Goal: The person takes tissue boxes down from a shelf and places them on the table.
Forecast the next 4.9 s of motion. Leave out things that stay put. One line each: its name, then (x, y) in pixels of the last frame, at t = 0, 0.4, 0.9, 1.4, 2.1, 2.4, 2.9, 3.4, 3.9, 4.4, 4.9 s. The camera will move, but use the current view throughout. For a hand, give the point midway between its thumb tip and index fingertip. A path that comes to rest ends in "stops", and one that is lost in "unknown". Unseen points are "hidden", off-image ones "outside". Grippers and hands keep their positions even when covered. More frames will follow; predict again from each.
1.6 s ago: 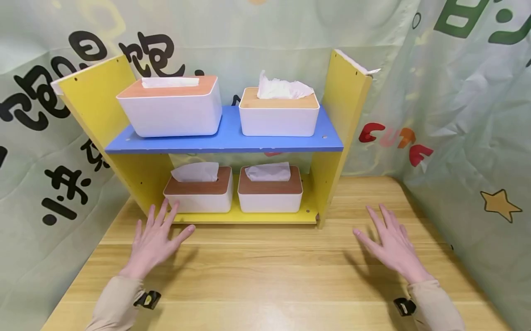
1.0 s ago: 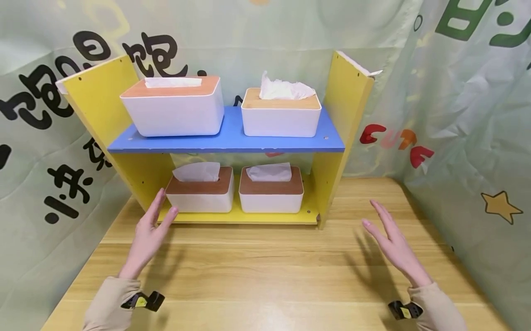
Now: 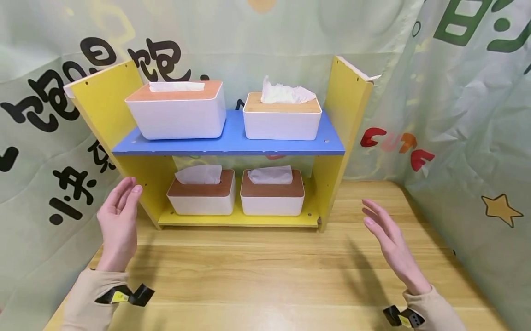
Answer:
left hand: (138, 182) (119, 167) (113, 147) (118, 135) (118, 137) stops
right hand: (370, 210) (366, 210) (364, 210) (359, 200) (349, 176) (346, 162) (326, 134) (321, 113) (316, 107) (306, 108) (303, 109)

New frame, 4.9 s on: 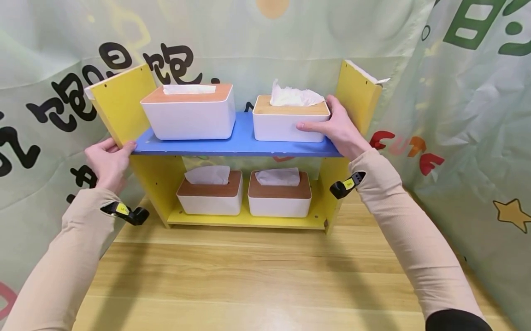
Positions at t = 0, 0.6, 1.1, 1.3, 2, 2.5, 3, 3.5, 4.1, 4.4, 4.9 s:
white tissue box with light bamboo lid: (291, 118) (291, 117) (291, 117) (291, 117) (289, 118) (284, 119) (280, 121) (280, 122) (283, 119) stops
right hand: (311, 111) (311, 108) (313, 105) (318, 102) (318, 100) (315, 102) (309, 108) (303, 114) (308, 107) stops

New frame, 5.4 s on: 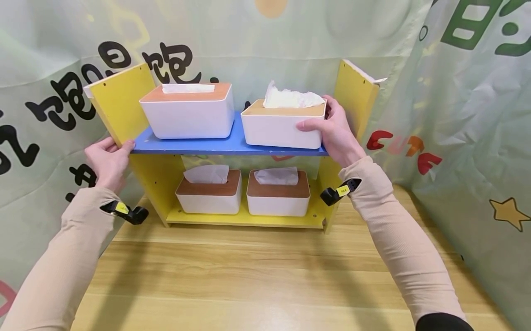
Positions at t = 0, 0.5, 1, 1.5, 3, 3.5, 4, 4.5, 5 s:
white tissue box with light bamboo lid: (284, 121) (286, 125) (290, 131) (300, 141) (356, 192) (362, 203) (369, 214) (381, 224) (389, 229)
right hand: (309, 111) (315, 112) (323, 118) (334, 127) (388, 185) (393, 197) (401, 211) (412, 219) (421, 225)

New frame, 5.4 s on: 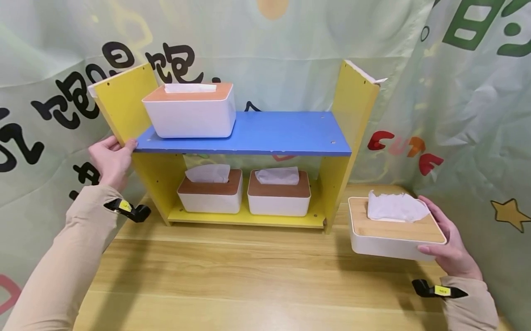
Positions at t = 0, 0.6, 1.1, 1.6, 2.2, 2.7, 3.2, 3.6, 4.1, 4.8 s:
white tissue box with light bamboo lid: (395, 227) (383, 219) (376, 220) (372, 217) (371, 215) (372, 217) (371, 217) (370, 217) (366, 211) (365, 211)
right hand: (425, 223) (410, 213) (401, 213) (395, 210) (398, 211) (398, 217) (399, 219) (398, 219) (391, 212) (388, 204)

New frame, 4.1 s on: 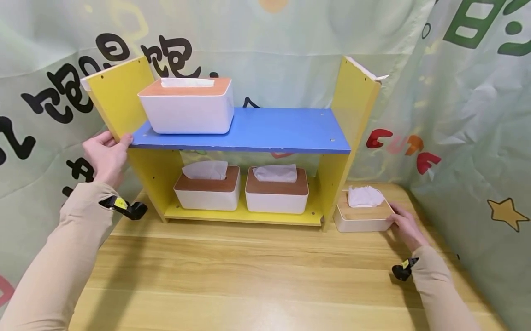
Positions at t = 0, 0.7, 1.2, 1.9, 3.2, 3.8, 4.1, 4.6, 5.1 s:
right hand: (389, 210) (386, 202) (390, 202) (391, 201) (391, 201) (400, 202) (401, 199) (406, 194) (406, 179)

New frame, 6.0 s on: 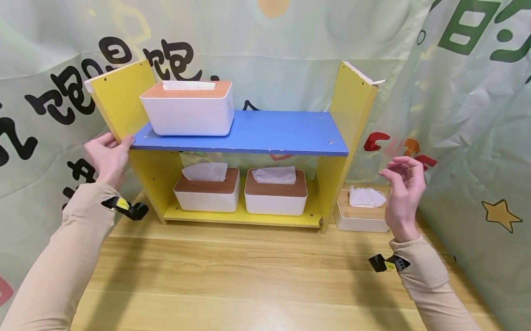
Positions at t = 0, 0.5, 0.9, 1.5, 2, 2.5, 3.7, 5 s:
right hand: (397, 164) (377, 160) (351, 150) (327, 128) (304, 113) (280, 105) (238, 93) (224, 96)

